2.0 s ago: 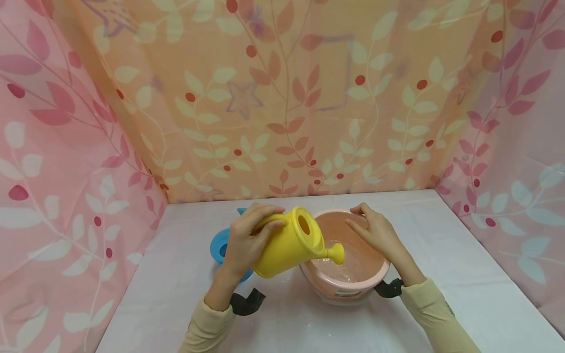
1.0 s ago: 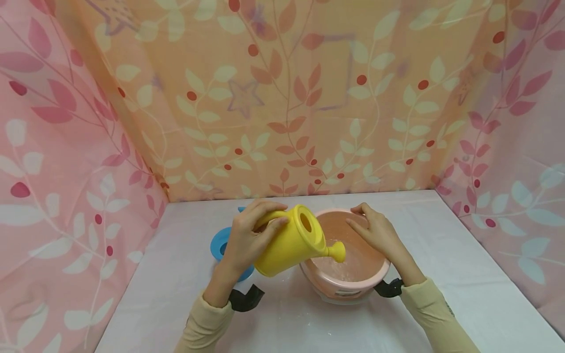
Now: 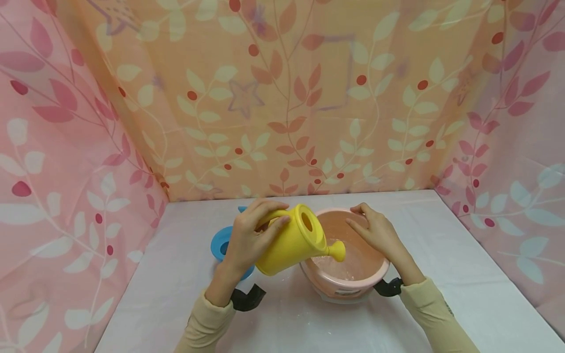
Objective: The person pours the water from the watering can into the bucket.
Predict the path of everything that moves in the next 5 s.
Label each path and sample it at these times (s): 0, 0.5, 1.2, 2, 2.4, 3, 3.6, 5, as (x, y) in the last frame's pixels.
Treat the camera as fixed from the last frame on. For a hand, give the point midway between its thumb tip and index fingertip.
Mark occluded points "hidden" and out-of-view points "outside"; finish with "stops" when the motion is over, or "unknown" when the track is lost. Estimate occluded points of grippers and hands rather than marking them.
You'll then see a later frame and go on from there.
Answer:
left hand: (286, 217) (288, 216) (289, 216) (292, 216) (292, 217) (294, 216) (295, 215) (298, 216)

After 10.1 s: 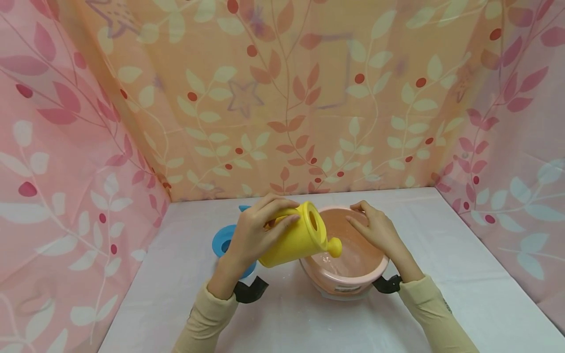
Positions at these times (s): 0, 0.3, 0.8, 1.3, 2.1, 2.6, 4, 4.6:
yellow watering can: (294, 238) (294, 239) (292, 239) (289, 239) (285, 239) (275, 241) (258, 246) (252, 252)
left hand: (295, 216) (296, 216) (295, 217) (294, 217) (287, 217) (271, 219) (243, 226) (233, 233)

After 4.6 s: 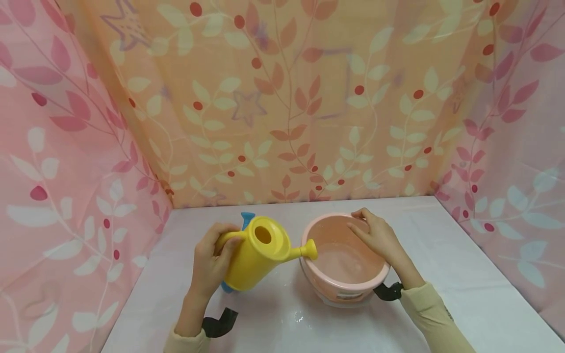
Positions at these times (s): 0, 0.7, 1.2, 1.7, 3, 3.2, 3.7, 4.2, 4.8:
yellow watering can: (256, 255) (252, 258) (246, 260) hidden (208, 254) (205, 252) (193, 248) (180, 241) (173, 234)
left hand: (237, 236) (229, 243) (221, 244) unknown

